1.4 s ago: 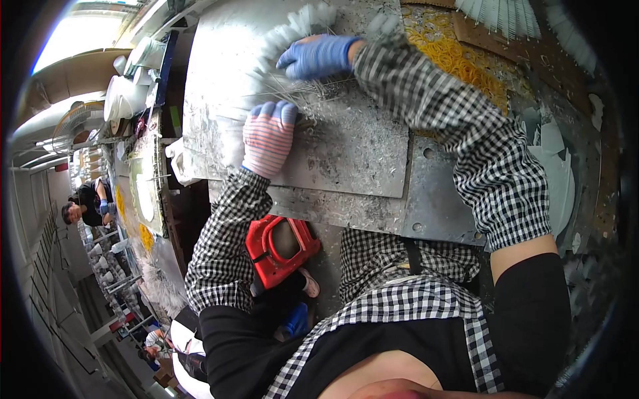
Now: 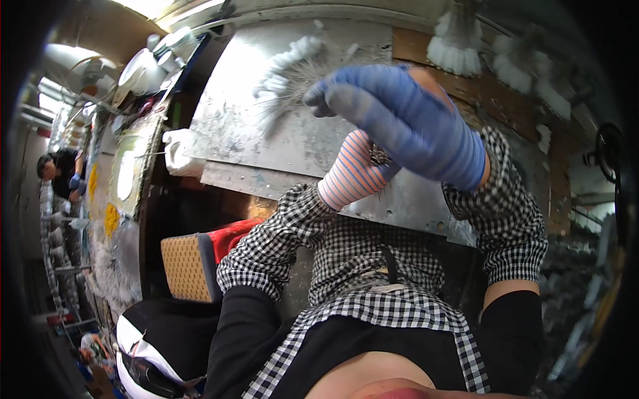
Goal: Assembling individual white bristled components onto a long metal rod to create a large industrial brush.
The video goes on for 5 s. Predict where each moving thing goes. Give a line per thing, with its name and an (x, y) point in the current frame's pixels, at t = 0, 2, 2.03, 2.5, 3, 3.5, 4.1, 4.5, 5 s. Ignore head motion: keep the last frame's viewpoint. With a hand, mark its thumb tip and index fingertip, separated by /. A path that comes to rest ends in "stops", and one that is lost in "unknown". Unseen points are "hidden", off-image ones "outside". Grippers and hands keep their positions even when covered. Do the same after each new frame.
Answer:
bundle of white-bristled wire brushes: (379, 156) (411, 203) (408, 209) (401, 206) (403, 227) (423, 225) (413, 236) (437, 211) (410, 221)
left hand: (401, 156)/(400, 129) (451, 157)/(452, 142) (452, 153)/(453, 140) (430, 173)/(428, 158) (419, 192)/(423, 181) (459, 188)/(459, 183) (433, 209)/(452, 184) (464, 167)/(468, 158) (445, 183)/(446, 176)

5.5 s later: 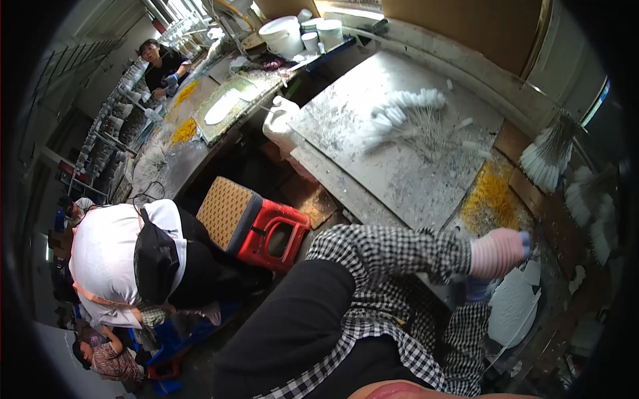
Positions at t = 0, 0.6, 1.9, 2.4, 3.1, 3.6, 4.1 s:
bundle of white-bristled wire brushes: (457, 286) (453, 302) (456, 277) (454, 283) (495, 303) (504, 287) (507, 290)
left hand: (512, 260)/(516, 254) (489, 288)/(501, 281) (505, 256)/(508, 250) (486, 270)/(497, 264) (530, 297)/(543, 296) (547, 302)/(550, 296) (547, 302)/(549, 297)
right hand: (463, 242)/(474, 226) (463, 245)/(483, 230) (445, 230)/(454, 214) (458, 253)/(470, 242) (491, 280)/(510, 270) (506, 283)/(523, 271) (509, 282)/(525, 277)

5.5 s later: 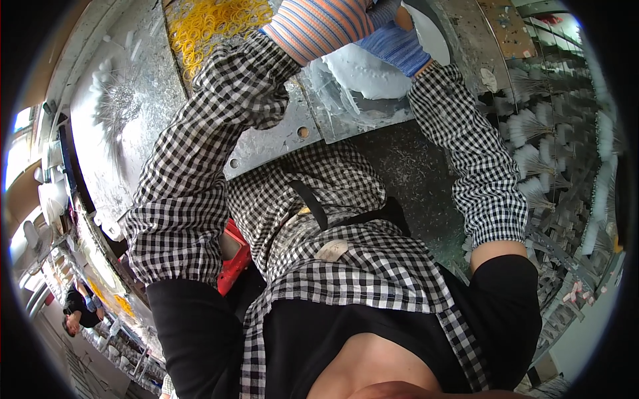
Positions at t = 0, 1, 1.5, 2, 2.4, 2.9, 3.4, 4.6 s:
bundle of white-bristled wire brushes: (349, 54) (357, 66) (351, 67) (327, 33) (153, 120) (128, 139) (164, 88) (153, 130)
left hand: (390, 1)/outside (406, 16)/outside (419, 23)/(425, 3) (375, 64)/outside (204, 124)/(209, 109) (177, 130)/(175, 124) (168, 41)/(162, 38) (166, 53)/(160, 23)
right hand: (346, 13)/(352, 10) (346, 19)/(347, 11) (356, 39)/(363, 13) outside (248, 89)/(235, 67) (216, 60)/(216, 56) (176, 8)/(160, 27) (90, 125)/(53, 114)

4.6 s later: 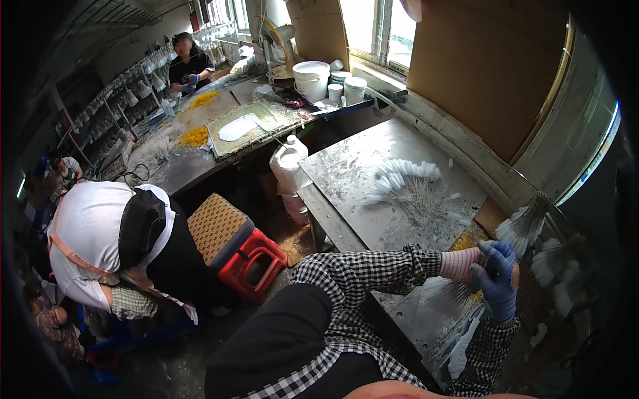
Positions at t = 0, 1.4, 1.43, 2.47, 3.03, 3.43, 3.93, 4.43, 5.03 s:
bundle of white-bristled wire brushes: (457, 287) (432, 300) (431, 300) (465, 287) (483, 306) (490, 320) (486, 335) (481, 348) (480, 347)
yellow rubber band: hidden hidden hidden (480, 253) (510, 279) (505, 304) (497, 331) (489, 354) (488, 353)
left hand: (483, 285)/(494, 277) (419, 294)/(440, 301) (417, 296)/(437, 302) (479, 271)/(479, 278) (502, 294)/(502, 303) (512, 308)/(512, 310) (518, 331)/(523, 327) (492, 345)/(496, 347) (488, 347)/(496, 348)
right hand: (478, 269)/(489, 241) (476, 354)/(484, 347) (475, 354)/(483, 347) (482, 347)/(490, 343) (471, 329)/(478, 326) (477, 336)/(486, 330) (487, 339)/(494, 334) (469, 340)/(477, 331) (469, 343)/(476, 336)

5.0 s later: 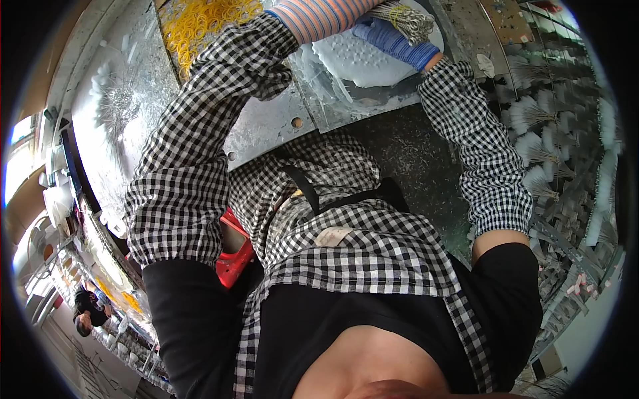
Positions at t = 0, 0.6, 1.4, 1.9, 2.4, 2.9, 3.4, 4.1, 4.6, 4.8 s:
bundle of white-bristled wire brushes: (377, 16) (319, 7) (326, 12) (378, 13) (256, 4) (257, 86) (247, 89) (290, 16) (303, 6) (307, 10)
yellow rubber band: (394, 13) hidden hidden (393, 6) (317, 12) (233, 37) (165, 75) hidden hidden hidden
left hand: (381, 8)/outside outside outside (381, 4)/outside (195, 1)/outside (238, 106)/(265, 91) (192, 66)/(217, 54) outside outside outside
right hand: (364, 26)/(360, 10) (356, 7)/outside (345, 19)/(350, 4) (337, 34)/(342, 27) (453, 46)/(468, 28) (392, 88)/(399, 71) (346, 91)/(341, 59) (318, 49)/(320, 26) (321, 23)/(329, 4) (328, 17)/(340, 2)

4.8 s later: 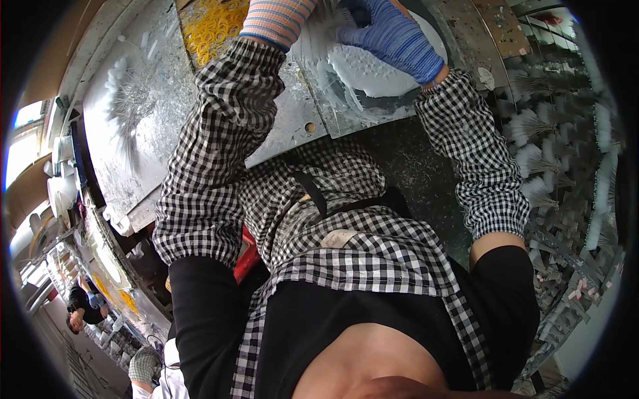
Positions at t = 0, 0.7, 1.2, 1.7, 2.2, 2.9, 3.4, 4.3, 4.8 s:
bundle of white-bristled wire brushes: (321, 25) (371, 33) (371, 39) (371, 33) (260, 90) (270, 99) (236, 102) (245, 51) (343, 28)
yellow rubber band: hidden (386, 29) (389, 35) (386, 30) hidden hidden hidden (187, 32) (297, 15)
left hand: outside (368, 30)/(387, 12) (371, 32)/(387, 13) (370, 28)/(379, 7) (237, 111)/(266, 92) (251, 128)/(264, 112) (211, 124)/(217, 110) (237, 32)/(229, 26) (366, 3)/outside
right hand: (341, 32)/(351, 18) (366, 49)/(362, 31) (362, 49)/(357, 29) (357, 45)/(355, 28) (423, 75)/(425, 67) (389, 95)/(392, 83) (381, 100)/(382, 88) (339, 78)/(342, 57) (356, 50)/(360, 31)

